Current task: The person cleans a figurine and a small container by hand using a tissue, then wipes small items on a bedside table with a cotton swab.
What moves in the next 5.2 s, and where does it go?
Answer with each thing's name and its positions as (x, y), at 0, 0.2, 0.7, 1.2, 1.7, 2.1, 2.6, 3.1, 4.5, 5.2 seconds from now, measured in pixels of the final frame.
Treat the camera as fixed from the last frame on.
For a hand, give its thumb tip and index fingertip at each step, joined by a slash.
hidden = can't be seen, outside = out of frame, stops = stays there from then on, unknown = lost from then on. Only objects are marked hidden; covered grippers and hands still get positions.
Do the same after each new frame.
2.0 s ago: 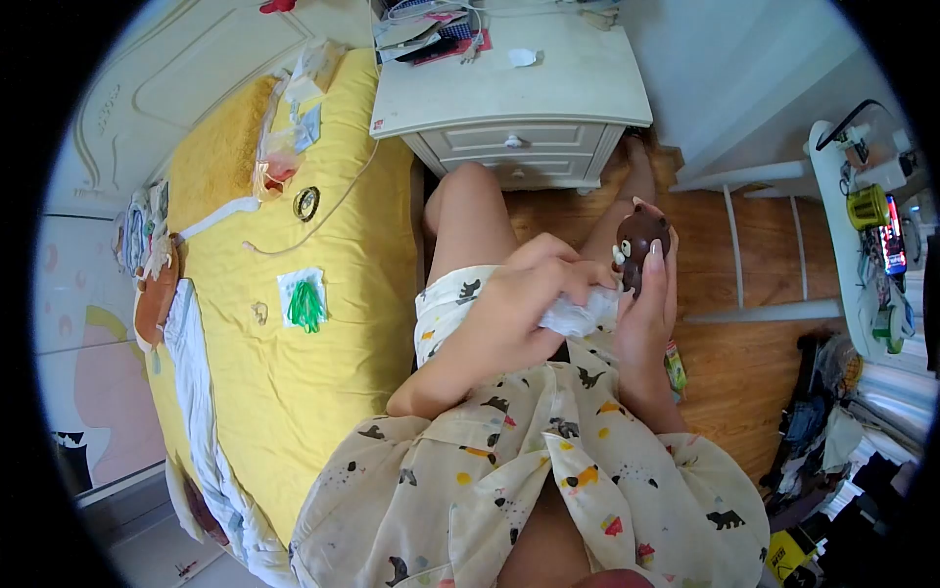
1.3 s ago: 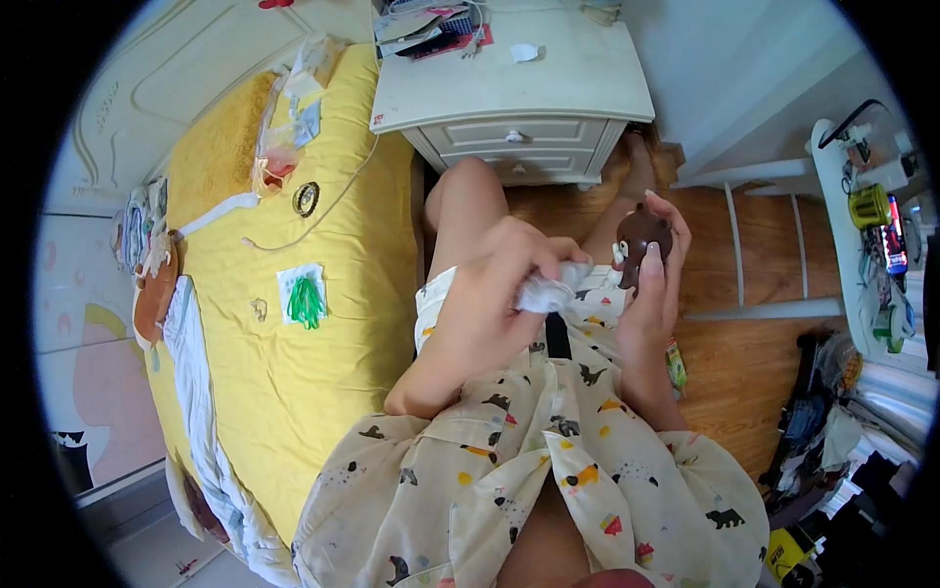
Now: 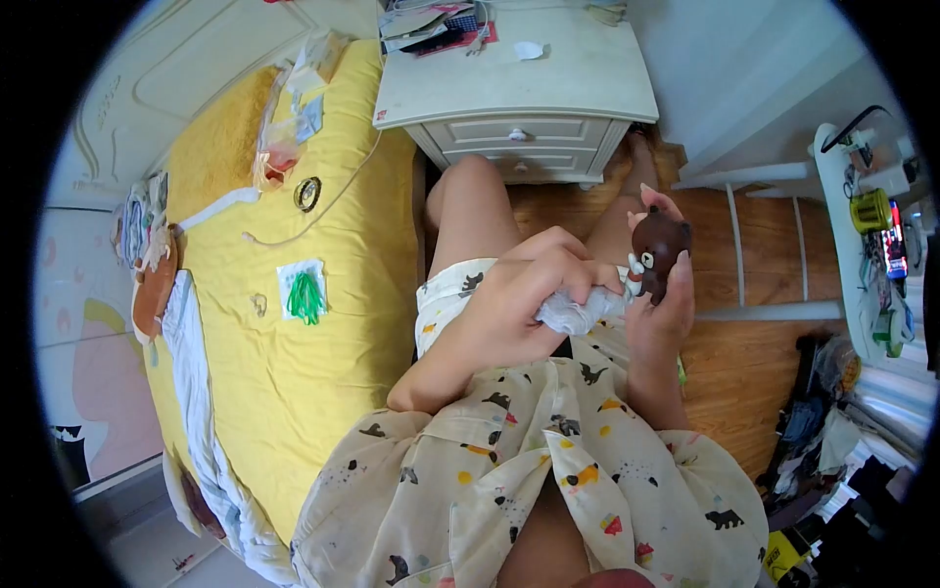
brown bear figurine: (656, 253) (655, 259) (671, 260) (679, 260) (677, 254) (681, 252) (671, 262) (672, 263) (654, 248) (657, 253)
crumpled white tissue: (579, 310) (562, 304) (561, 320) (572, 314) (609, 336) (595, 327) (584, 313) (583, 311) (613, 330) (581, 305)
left hand: (585, 302)/(573, 293) (574, 299)/(555, 289) (566, 320)/(560, 305) (577, 314)/(573, 299) (600, 331)/(598, 315) (584, 331)/(582, 312) (616, 316)/(580, 299) (606, 307)/(579, 295) (587, 317)/(602, 306) (607, 309)/(578, 295)
right hand: (680, 254)/(655, 199) (678, 258)/(643, 209) (692, 267)/(663, 204) (701, 266)/(678, 203) (708, 252)/(666, 205) (712, 256)/(670, 208) (709, 260)/(652, 212) (713, 259)/(658, 223) (660, 244)/(677, 210) (688, 243)/(630, 222)

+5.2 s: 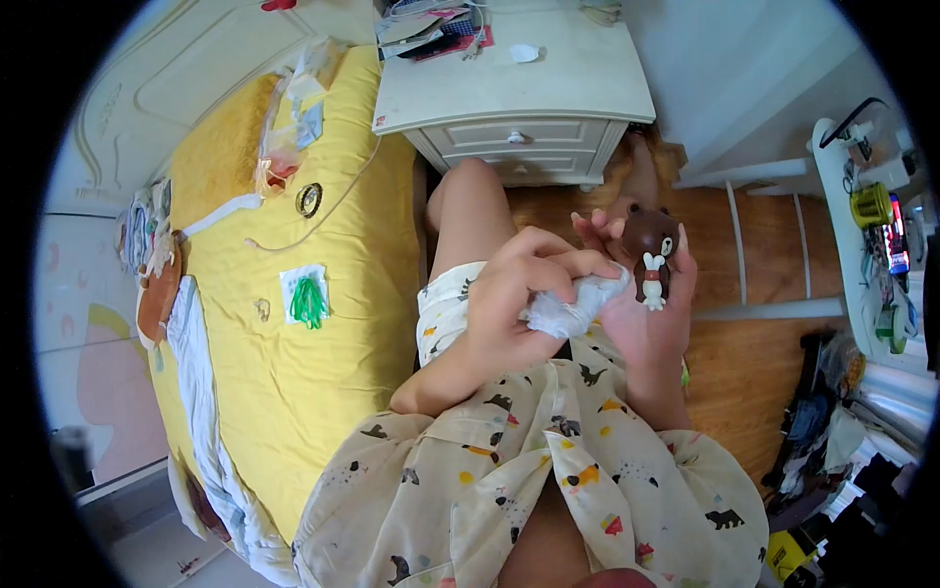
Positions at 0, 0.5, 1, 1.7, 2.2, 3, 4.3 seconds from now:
brown bear figurine: (651, 253) (657, 241) (634, 230) (625, 227) (624, 228) (629, 237) (625, 236)
crumpled white tissue: (573, 306) (562, 301) (506, 229) (506, 233) (514, 223) (589, 257) (578, 261)
left hand: (599, 310)/(569, 296) (582, 307)/(559, 292) (524, 229)/(491, 207) (516, 235)/(511, 195) (497, 222)/(503, 196) (582, 281)/(584, 262) (570, 287)/(572, 267)
right hand: (682, 242)/(622, 222) (690, 230)/(633, 205) (643, 236)/(636, 204) (624, 237)/(635, 201) (625, 240)/(631, 203) (607, 259)/(627, 207) (602, 262)/(643, 208)

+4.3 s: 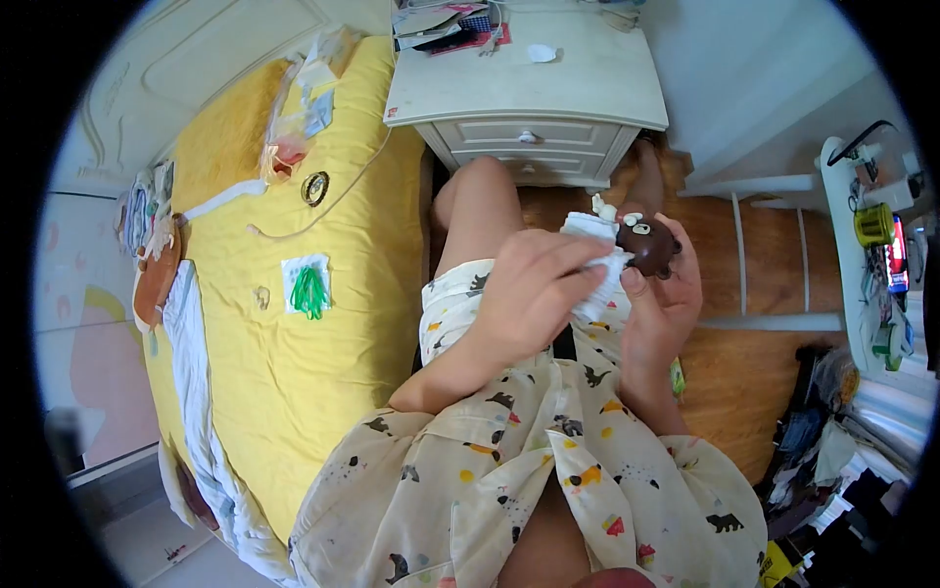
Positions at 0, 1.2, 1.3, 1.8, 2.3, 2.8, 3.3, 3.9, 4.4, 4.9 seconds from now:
brown bear figurine: (642, 243) (630, 255) (630, 253) (631, 256) (625, 244) (632, 245) (632, 242) (632, 245) (639, 247) (642, 264)
crumpled white tissue: (596, 265) (590, 275) (577, 267) (592, 276) (532, 243) (592, 262) (520, 234) (567, 268) (572, 275) (561, 257)
left hand: (586, 291)/(592, 270) (575, 276)/(577, 271) (564, 265)/(571, 259) (582, 290)/(586, 269) (533, 250)/(520, 236) (577, 274)/(588, 258) (521, 234)/(507, 225) (545, 259)/(572, 262) (553, 265)/(566, 264) (567, 262)/(553, 235)
right hand: (619, 267)/(661, 216) (599, 284)/(646, 232) (601, 280)/(648, 227) (595, 284)/(645, 228) (626, 272)/(641, 213) (614, 274)/(639, 214) (642, 271)/(643, 209) (656, 273)/(637, 217) (672, 275)/(635, 221) (697, 282)/(627, 221)

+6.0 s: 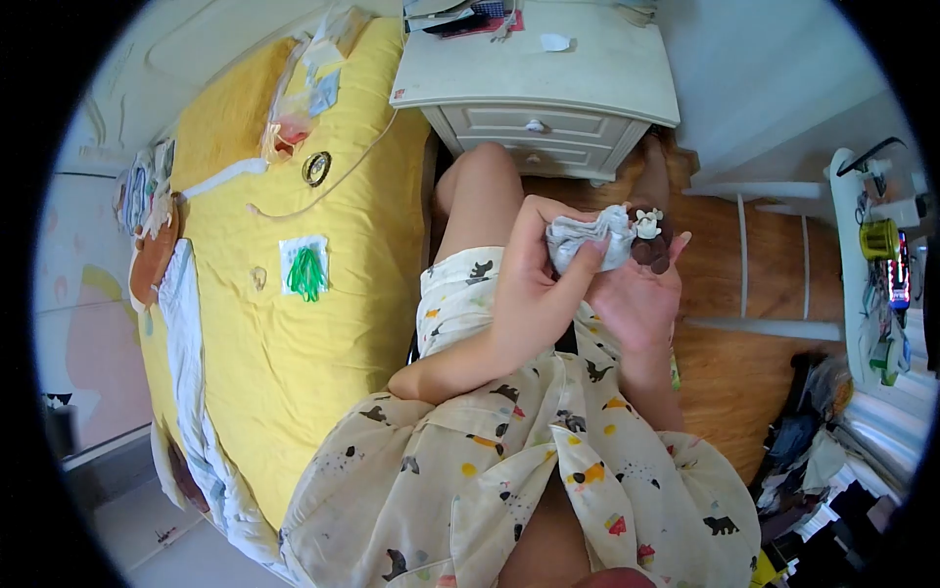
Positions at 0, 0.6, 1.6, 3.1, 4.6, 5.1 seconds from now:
brown bear figurine: (649, 240) (715, 260) (662, 230) (649, 250) (666, 236) (655, 232)
crumpled white tissue: (590, 240) (581, 242) (549, 213) (601, 244) (621, 270) (619, 266)
left hand: (597, 243)/(582, 220) (589, 248)/(576, 218) (556, 218)/(540, 199) (588, 290)/(613, 276) (610, 298)/(623, 279) (613, 294)/(619, 277)
right hand: (694, 236)/(638, 205) (714, 260)/(703, 224) (677, 265)/(674, 205) (619, 272)/(673, 234) (683, 253)/(683, 226) (677, 244)/(666, 225)

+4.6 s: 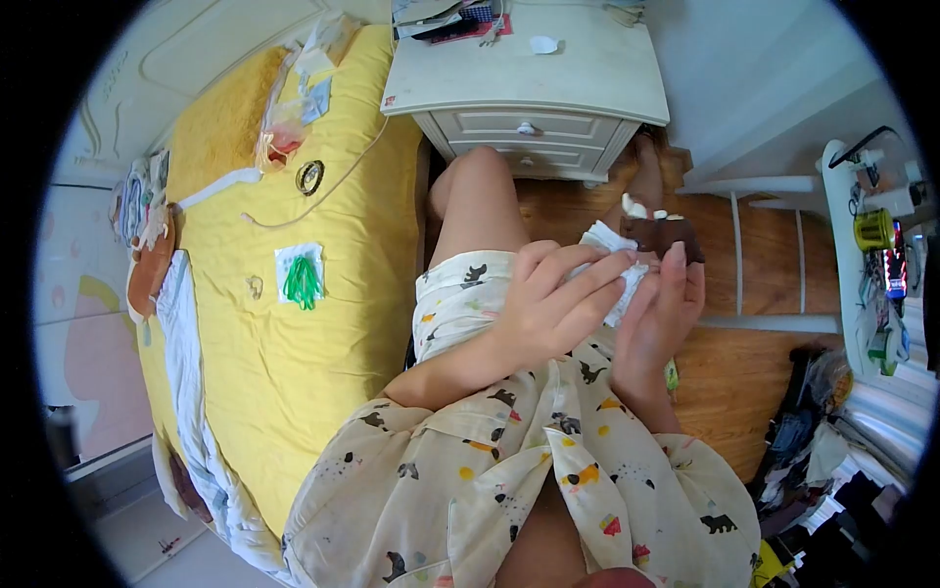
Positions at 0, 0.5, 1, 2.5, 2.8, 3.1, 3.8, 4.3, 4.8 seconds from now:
brown bear figurine: (656, 235) (645, 232) (598, 231) (582, 208) (596, 231) (602, 227) (614, 226) (611, 219) (605, 209)
crumpled white tissue: (611, 270) (609, 267) (554, 220) (582, 249) (530, 216) (537, 234) (528, 230) (579, 265) (588, 266)
left hand: (601, 299)/(613, 279) (604, 294)/(609, 277) (546, 241)/(553, 225) (581, 280)/(588, 267) (519, 226)/(522, 223) (527, 238)/(527, 236) (519, 232)/(519, 231) (579, 279)/(579, 276) (583, 294)/(588, 289)
right hand: (673, 252)/(673, 225) (667, 243)/(656, 224) (629, 242)/(599, 228) (614, 256)/(593, 239) (639, 246)/(596, 230) (644, 246)/(592, 234) (648, 236)/(591, 228) (633, 234)/(576, 225) (632, 242)/(587, 231)

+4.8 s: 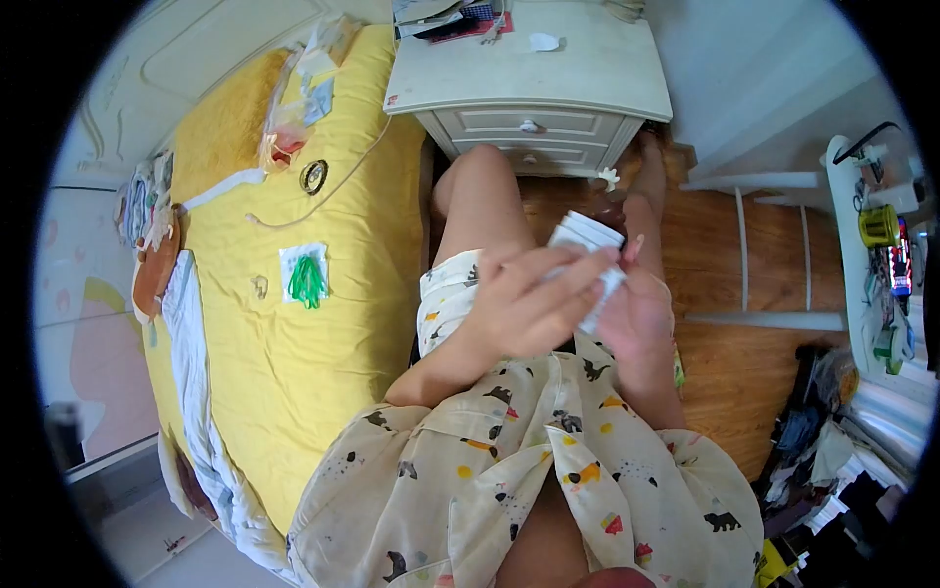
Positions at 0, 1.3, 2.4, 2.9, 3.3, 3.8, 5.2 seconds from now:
brown bear figurine: (607, 204) (612, 233) (627, 248) (622, 248) (595, 249) (608, 246) (632, 241)
crumpled white tissue: (589, 262) (565, 272) (568, 286) (544, 267) (515, 261) (501, 243) (558, 264)
left hand: (584, 291)/(588, 285) (552, 268)/(555, 271) (554, 284)/(563, 272) (533, 284)/(536, 253) (495, 269)/(510, 253) (508, 253)/(493, 233) (564, 266)/(550, 251)
right hand: (634, 238)/(589, 227) (628, 270)/(606, 217) (606, 282)/(636, 217) (605, 274)/(641, 224) (588, 276)/(622, 221) (604, 274)/(623, 214) (638, 271)/(634, 215)

